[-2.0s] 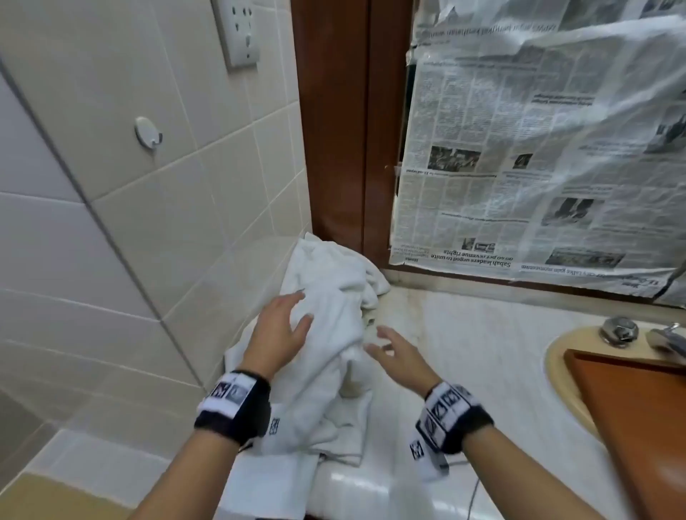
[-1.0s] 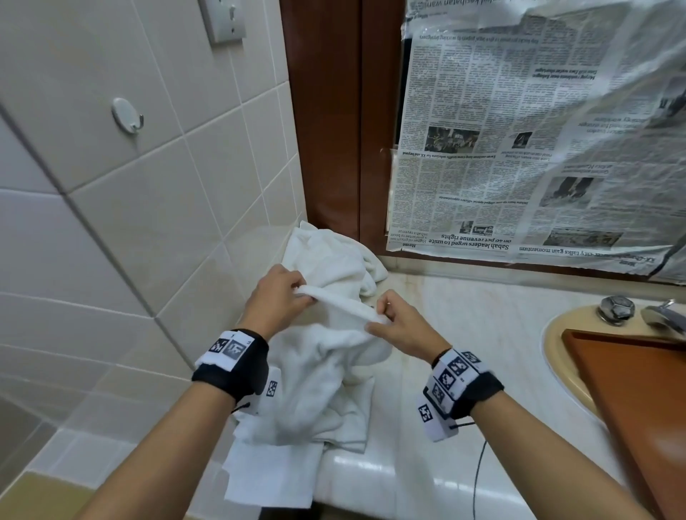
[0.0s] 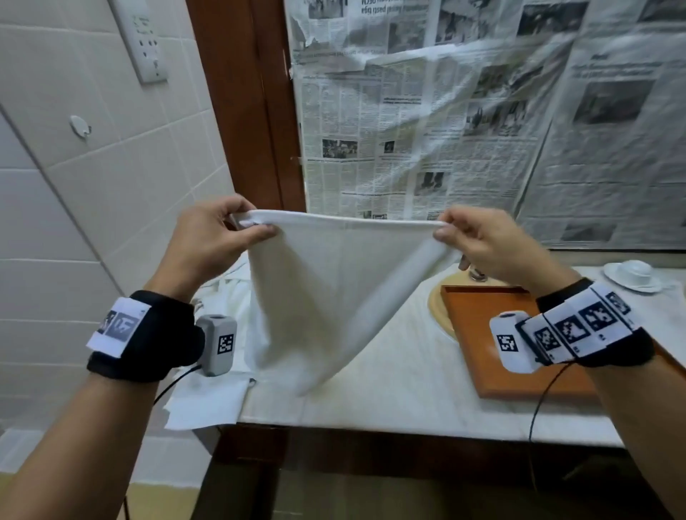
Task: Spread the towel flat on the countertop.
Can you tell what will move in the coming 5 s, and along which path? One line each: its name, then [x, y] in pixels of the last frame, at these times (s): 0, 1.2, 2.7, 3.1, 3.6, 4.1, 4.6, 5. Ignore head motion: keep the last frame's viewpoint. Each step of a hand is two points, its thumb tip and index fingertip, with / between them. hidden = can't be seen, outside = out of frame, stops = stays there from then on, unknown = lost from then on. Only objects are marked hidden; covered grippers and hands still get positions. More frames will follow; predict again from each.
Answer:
white hand towel: [327, 289] [373, 404] [370, 355] [371, 375] [369, 378] [369, 380] [370, 399] [370, 399]
left hand: [275, 227]/[258, 228] [305, 274]/[283, 276] [314, 251]/[310, 254] [324, 261]/[321, 266] [328, 267]/[327, 270] [330, 270]/[322, 268] [352, 286]/[353, 277] [360, 304]/[358, 295]
right hand: [438, 231]/[443, 240] [481, 272]/[485, 282] [437, 249]/[438, 253] [425, 261]/[424, 264] [417, 267]/[413, 270] [406, 270]/[411, 262] [382, 288]/[387, 278] [369, 310]/[372, 297]

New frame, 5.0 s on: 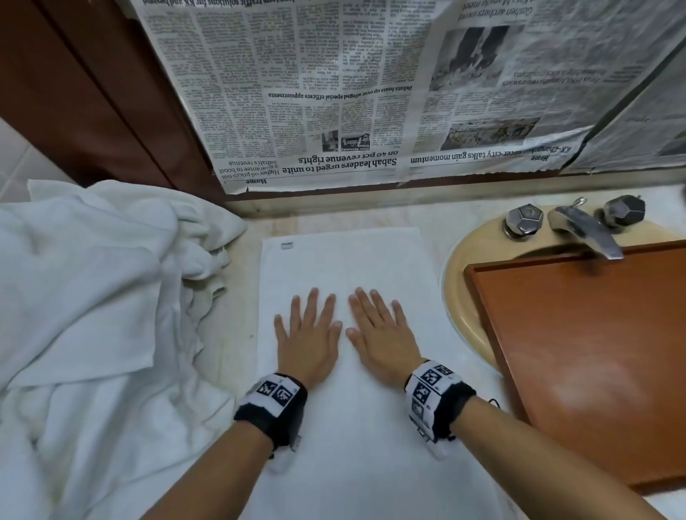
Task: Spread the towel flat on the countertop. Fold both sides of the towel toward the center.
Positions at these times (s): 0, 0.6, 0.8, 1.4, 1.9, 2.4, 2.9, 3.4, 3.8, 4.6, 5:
white hand towel: [356, 386] [356, 386] [356, 386] [356, 386] [356, 386] [353, 383] [362, 369] [363, 357] [335, 334] [322, 362] [327, 390]
left hand: [336, 322]/[329, 295] [343, 366]/[336, 335] [303, 363]/[291, 333] [324, 371]/[304, 337] [429, 295]/[417, 286] [426, 266]/[421, 268] [420, 244]/[416, 248] [398, 227]/[399, 234] [278, 262]/[277, 279] [271, 260]/[263, 252] [295, 306]/[290, 279]
right hand: [352, 329]/[354, 297] [363, 371]/[367, 336] [410, 359]/[417, 322] [437, 373]/[450, 348] [447, 360]/[459, 356] [445, 358]/[449, 354] [446, 335]/[453, 334] [423, 334]/[430, 340] [300, 353]/[299, 353] [289, 366]/[297, 359] [322, 324]/[332, 291]

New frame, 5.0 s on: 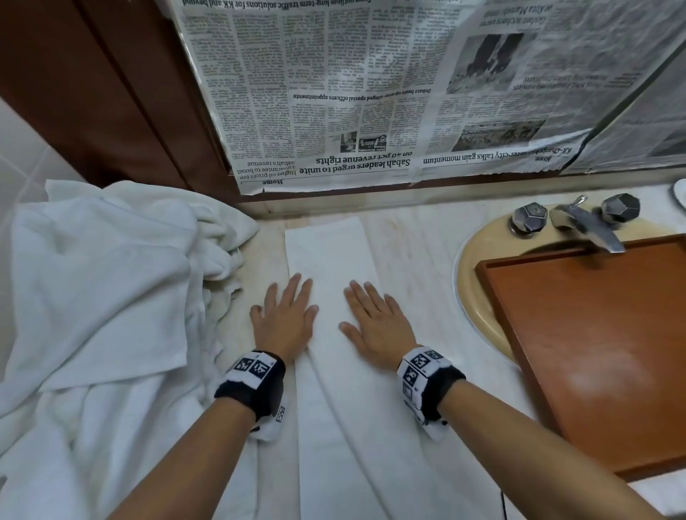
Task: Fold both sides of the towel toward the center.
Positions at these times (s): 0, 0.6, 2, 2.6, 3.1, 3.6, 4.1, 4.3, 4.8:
white hand towel: [348, 381] [348, 381] [378, 408] [358, 407] [350, 405] [347, 410] [369, 387] [370, 370] [379, 386]
left hand: [314, 305]/[307, 279] [327, 333]/[314, 302] [339, 332]/[331, 344] [307, 360]/[306, 366] [296, 362]/[291, 363] [330, 377]/[323, 339] [348, 327]/[330, 296] [351, 301]/[331, 275] [348, 336]/[336, 306]
right hand: [344, 321]/[349, 290] [358, 344]/[363, 311] [407, 406]/[413, 408] [315, 495]/[318, 491] outside/[294, 506] [352, 391]/[356, 345] [386, 323]/[389, 289] [386, 297]/[389, 267] [385, 344]/[377, 310]

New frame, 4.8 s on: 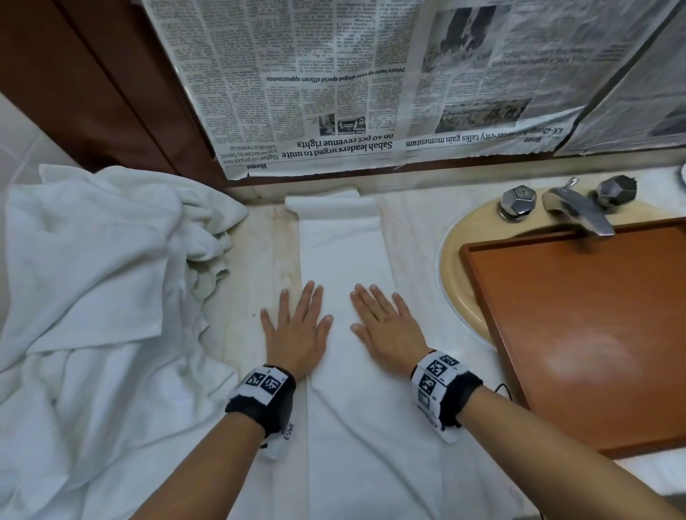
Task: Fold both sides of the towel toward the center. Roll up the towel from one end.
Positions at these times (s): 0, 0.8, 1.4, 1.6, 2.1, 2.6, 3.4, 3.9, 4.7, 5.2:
white hand towel: [356, 365] [357, 358] [363, 364] [363, 371] [360, 385] [353, 389] [349, 389] [351, 387] [349, 390] [355, 356]
left hand: [326, 316]/[317, 287] [331, 340]/[324, 311] [328, 379]/[330, 348] [328, 381]/[328, 350] [314, 409]/[313, 380] [328, 440]/[318, 391] [327, 489]/[322, 421] [314, 483]/[306, 449] [338, 455]/[340, 411] [351, 416]/[336, 376]
right hand: [359, 323]/[357, 292] [404, 330]/[404, 307] [437, 419]/[436, 408] [433, 430]/[436, 406] outside/[345, 513] outside outside [383, 510]/[387, 479] [362, 459]/[368, 407] [377, 409]/[386, 361]

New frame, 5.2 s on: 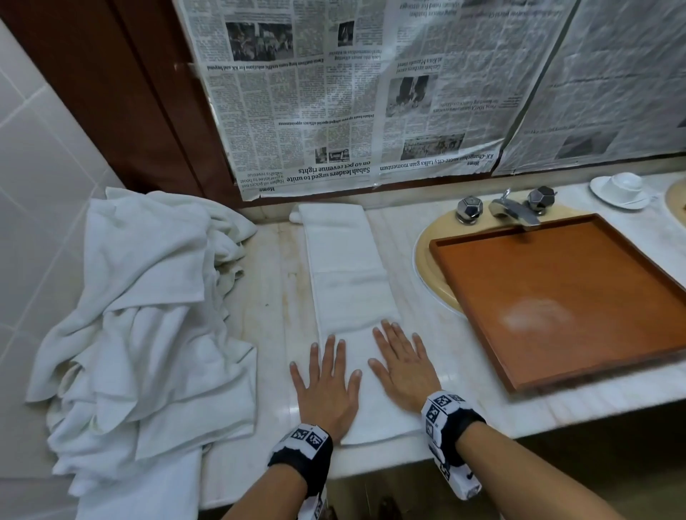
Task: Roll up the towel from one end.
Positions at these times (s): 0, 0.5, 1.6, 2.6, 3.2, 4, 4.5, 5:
left hand: [354, 369]/[339, 344] [364, 424]/[363, 402] [355, 411]/[349, 416] [350, 404]/[354, 394] [360, 416]/[356, 400] [362, 407]/[351, 386] [346, 398]/[355, 383] [364, 403]/[349, 386]
right hand: [374, 359]/[378, 327] [404, 421]/[403, 403] [416, 399]/[409, 394] [415, 397]/[410, 391] [413, 400]/[406, 387] [406, 395]/[402, 385] [403, 410]/[401, 385] [399, 385]/[389, 369]

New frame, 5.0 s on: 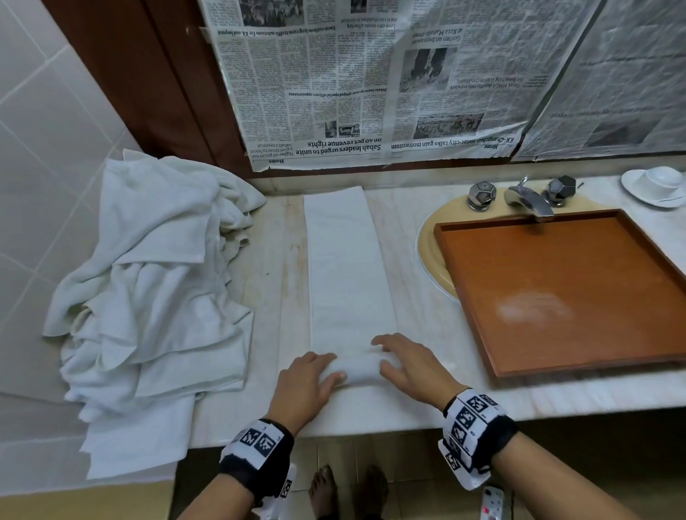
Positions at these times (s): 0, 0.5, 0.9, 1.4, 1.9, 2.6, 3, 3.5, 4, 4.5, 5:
white hand towel: [347, 295] [348, 292] [348, 289] [350, 301] [353, 309] [356, 315] [352, 317] [351, 323] [352, 331] [360, 340] [358, 344]
left hand: [344, 372]/[336, 357] [348, 373]/[342, 356] [349, 353]/[344, 345] [351, 375]/[343, 353] [351, 365]/[350, 353] [355, 380]/[351, 359] [356, 374]/[350, 356] [361, 379]/[348, 358] [360, 383]/[350, 356] [358, 383]/[355, 361] [357, 384]/[357, 360]
right hand: [381, 360]/[375, 345] [367, 353]/[369, 350] [365, 374]/[369, 354] [366, 380]/[364, 354] [365, 383]/[368, 359] [362, 383]/[367, 357] [374, 401]/[370, 363] [375, 408]/[377, 361] [374, 379]/[374, 346] [366, 388]/[368, 360] [364, 368]/[364, 356]

